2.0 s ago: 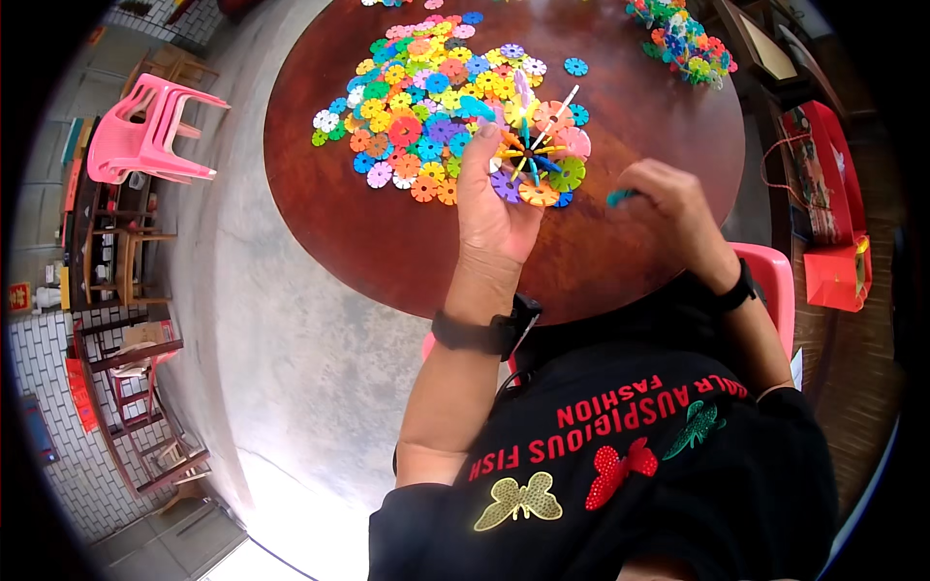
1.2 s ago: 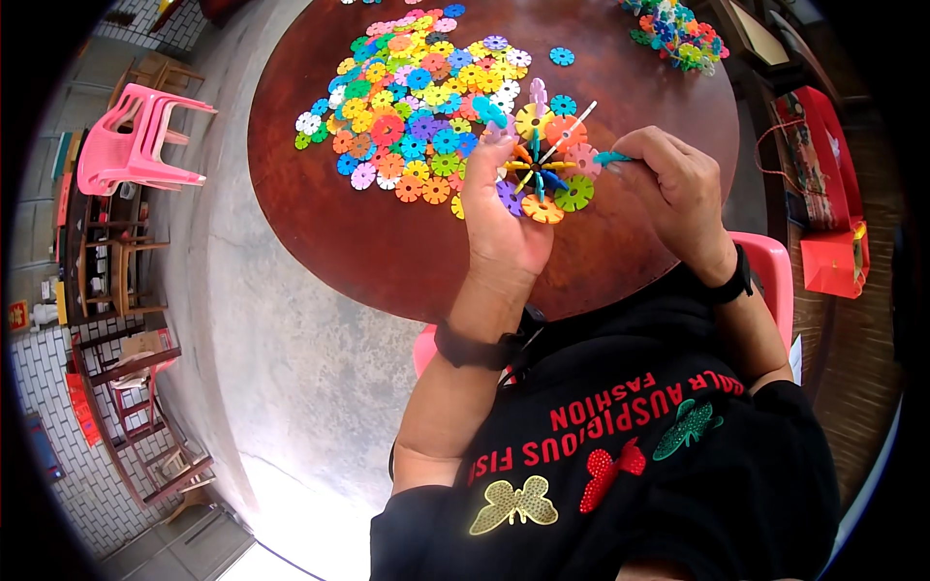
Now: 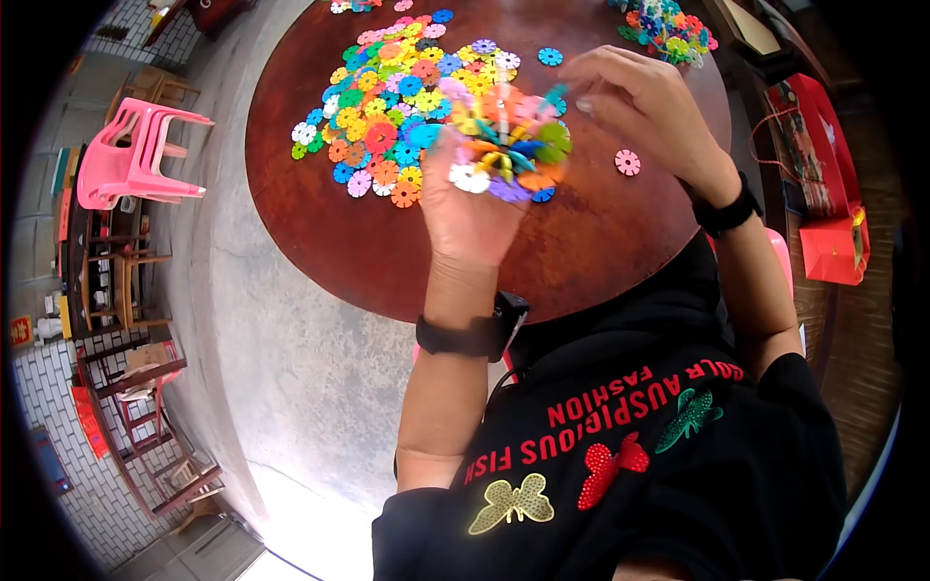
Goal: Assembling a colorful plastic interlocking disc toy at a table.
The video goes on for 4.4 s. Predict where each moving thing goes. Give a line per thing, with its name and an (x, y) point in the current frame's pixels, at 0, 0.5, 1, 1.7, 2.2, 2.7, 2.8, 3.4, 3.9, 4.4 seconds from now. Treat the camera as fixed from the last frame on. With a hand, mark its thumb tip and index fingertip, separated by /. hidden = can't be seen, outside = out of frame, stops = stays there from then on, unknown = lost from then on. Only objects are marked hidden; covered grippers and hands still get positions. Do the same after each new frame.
multicolored interlocking disc assembly: (506, 141) (452, 133) (468, 134) (492, 141) (495, 143) (510, 147) (510, 147) (516, 137) (519, 135) (536, 147)
teal plastic disc: (554, 99) (485, 82) (510, 83) (538, 93) (545, 96) (560, 100) (560, 102) (564, 91) hidden hidden
blue plastic disc: hidden hidden (576, 141) (581, 119) (576, 129) (587, 138) (587, 139) (584, 127) hidden hidden
left hand: (427, 116)/(498, 85) (391, 130)/(420, 91) (403, 127)/(441, 83) (450, 122)/(477, 95) (459, 120)/(491, 97) (487, 143)/(506, 102) (489, 144)/(509, 100) (460, 119)/(508, 92) (513, 151)/(494, 93) (548, 182)/(517, 102)
right hand: (590, 101)/(582, 85) (574, 138)/(565, 123) (600, 137)/(595, 119) (590, 125)/(593, 113) (586, 132)/(590, 118) (594, 142)/(599, 129) (592, 147)/(598, 131) (604, 125)/(599, 111) (608, 124)/(616, 115) (587, 152)/(574, 164)

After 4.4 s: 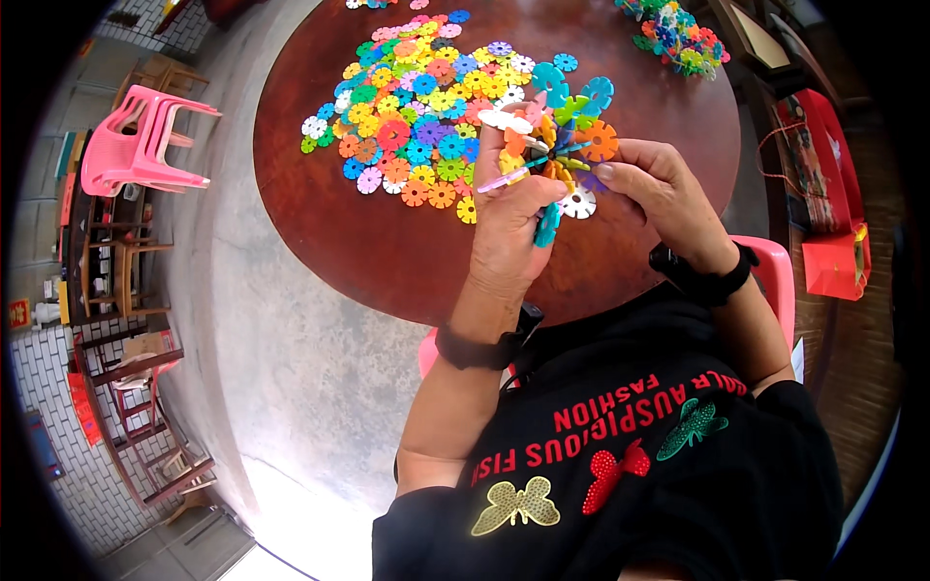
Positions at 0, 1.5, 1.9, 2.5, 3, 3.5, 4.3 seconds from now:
multicolored interlocking disc assembly: (549, 153) (470, 129) (490, 136) (532, 151) (543, 162) (545, 164) (525, 128)
pink plastic disc: hidden (648, 176) (634, 174) (615, 122) (620, 140) (614, 157) (578, 78)
left hand: (561, 188)/(532, 107) (428, 122)/(451, 91) (473, 132)/(475, 99) (513, 135)/(544, 113) (524, 150)/(553, 118) (529, 170)/(546, 160) (380, 149)/(486, 68)
right hand: (599, 160)/(586, 171) (646, 174)/(641, 154) (638, 174)/(647, 164) (627, 116)/(629, 112) (626, 144)/(630, 131) (623, 155)/(633, 146) (625, 159)/(627, 153)

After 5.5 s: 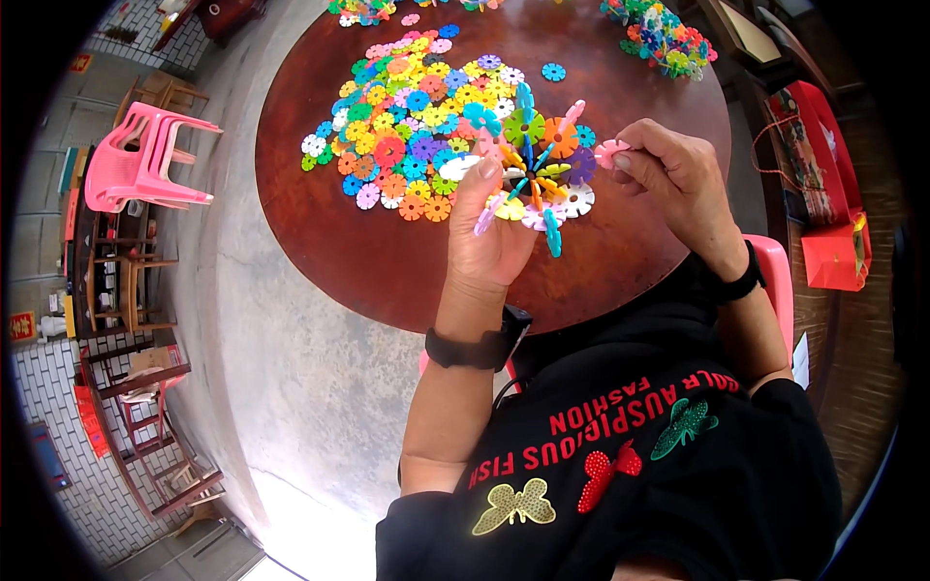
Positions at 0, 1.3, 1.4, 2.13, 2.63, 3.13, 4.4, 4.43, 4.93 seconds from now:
multicolored interlocking disc assembly: (526, 168) (428, 142) (420, 141) (471, 141) (470, 148) (515, 166) (477, 151) (474, 149) (465, 152)
pink plastic disc: (610, 153) (472, 99) (461, 92) (521, 90) (524, 102) (581, 149) (643, 160) (642, 159) hidden
yellow-green plastic disc: (534, 155) (534, 155) (534, 155) (580, 178) (602, 163) (606, 174) stops
left hand: (487, 151)/(509, 115) (348, 167)/(403, 102) (336, 170)/(403, 98) (433, 159)/(435, 114) (412, 153)/(452, 111) (496, 163)/(507, 126) (425, 142)/(462, 97) (420, 142)/(460, 99) (410, 160)/(443, 106)
right hand: (619, 149)/(623, 151) (623, 151)/(619, 136) (607, 155)/(600, 141) (580, 170)/(579, 161) (614, 159)/(605, 148) (597, 160)/(604, 133) (645, 152)/(653, 155) (645, 149)/(651, 149) (597, 141)/(592, 122)

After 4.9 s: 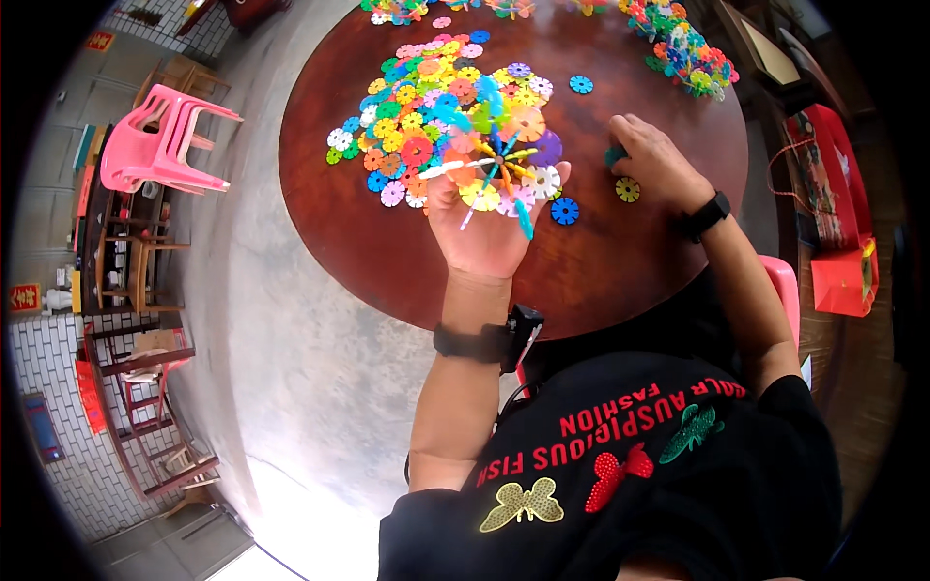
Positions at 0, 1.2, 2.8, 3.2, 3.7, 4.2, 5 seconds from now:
multicolored interlocking disc assembly: (497, 157) (533, 166) (545, 170) (507, 152) (511, 159) (531, 161) (548, 155)
teal plastic disc: (615, 155) (617, 155) (611, 169) (570, 133) (574, 137) (587, 134) (604, 128)
yellow-green plastic disc: (628, 189) (628, 189) (628, 189) (628, 189) (618, 188) (604, 185) (607, 173)
left hand: (443, 160)/(477, 111) (501, 159)/(512, 141) (527, 174)/(532, 142) (470, 150)/(495, 114) (493, 167)/(491, 117) (515, 169)/(503, 127) (532, 174)/(533, 131)
right hand: (620, 155)/(617, 136) (625, 159)/(630, 146) (625, 172)/(638, 162) (640, 175)/(630, 156) (623, 186)/(637, 177) (610, 191)/(621, 179) (614, 180)/(623, 161)

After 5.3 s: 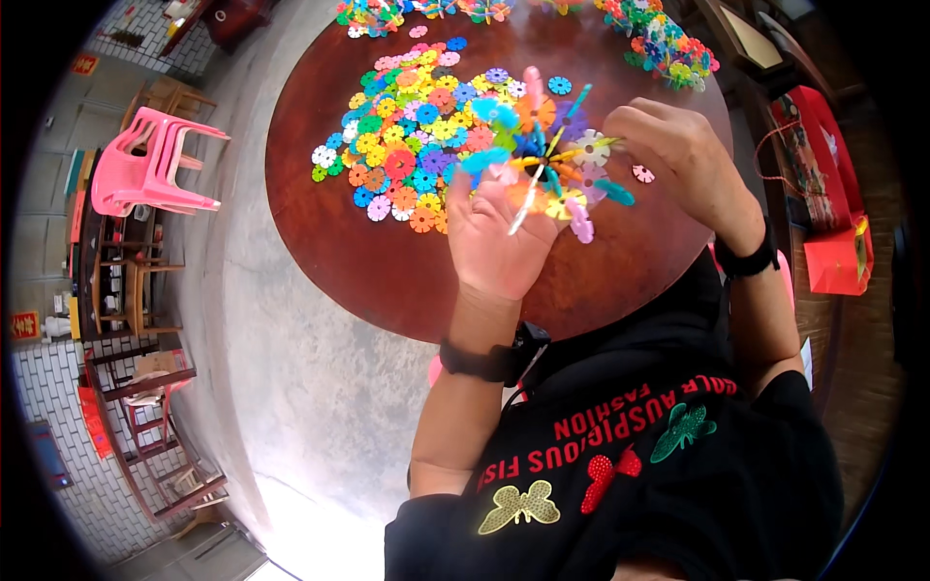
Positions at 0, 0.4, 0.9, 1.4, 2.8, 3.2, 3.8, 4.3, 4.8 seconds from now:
multicolored interlocking disc assembly: (543, 158) (503, 177) (490, 179) (476, 168) (552, 200) (558, 207) (571, 210) (561, 200) (574, 215)
pink plastic disc: (642, 174) (642, 174) (652, 176) (605, 165) (617, 138) (626, 143) (630, 150) (671, 127) (656, 140)
yellow-green plastic disc: (606, 142) (546, 129) (533, 127) hidden hidden hidden hidden hidden hidden
left hand: (464, 158)/(511, 140) (419, 169)/(487, 135) (440, 179)/(474, 153) (433, 165)/(466, 129) (534, 231)/(548, 143) (549, 234)/(554, 134) (571, 229)/(560, 136) (549, 223)/(547, 135) (575, 247)/(562, 142)
right hand: (621, 143)/(623, 121) (643, 150)/(630, 131) (654, 173)/(657, 158) (606, 163)/(609, 151) (633, 138)/(630, 126) (640, 144)/(645, 134) (641, 149)/(647, 146) (678, 124)/(670, 119) (656, 134)/(659, 129)

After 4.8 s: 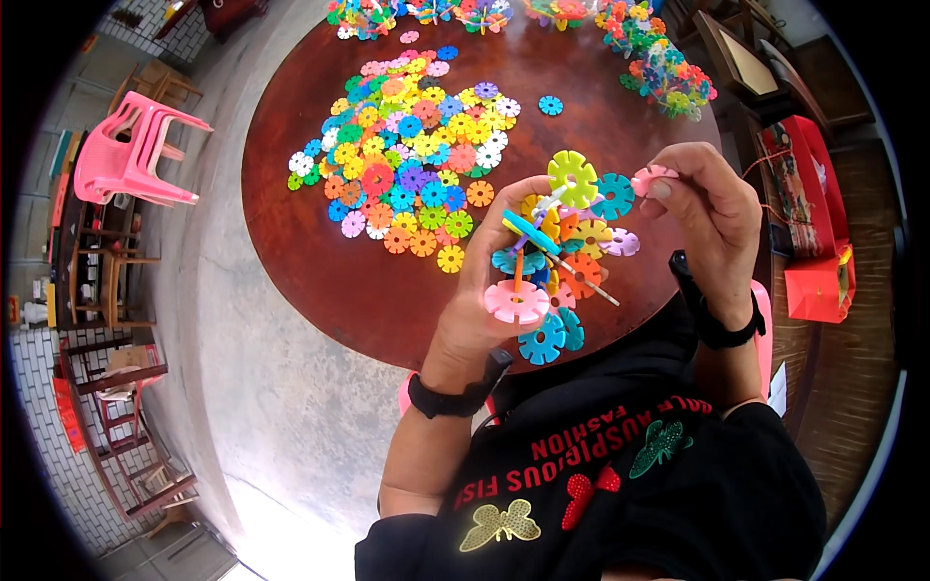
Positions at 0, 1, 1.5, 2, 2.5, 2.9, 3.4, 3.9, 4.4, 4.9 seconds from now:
multicolored interlocking disc assembly: (558, 254) (546, 231) (535, 222) (547, 228) (547, 242) (539, 238) (556, 249) (560, 254) (549, 238) (548, 232)
pink plastic disc: (654, 182) (630, 174) (613, 177) (625, 181) (626, 199) (633, 181) (650, 189) (651, 189) (626, 176) (597, 146)
left hand: (557, 292)/(552, 172) (532, 270)/(539, 167) (498, 220)/(523, 162) (539, 231)/(536, 164) (547, 264)/(554, 175) (542, 274)/(534, 159) (553, 291)/(544, 169) (568, 294)/(547, 168) (544, 277)/(541, 163) (378, 217)/(518, 149)
right hand: (653, 172)/(657, 168) (631, 170)/(633, 162) (616, 172)/(621, 165) (623, 173)/(623, 174) (627, 189)/(631, 190) (632, 174)/(632, 173) (652, 179)/(652, 179) (648, 183)/(649, 180) (643, 172)/(643, 171) (608, 128)/(617, 139)

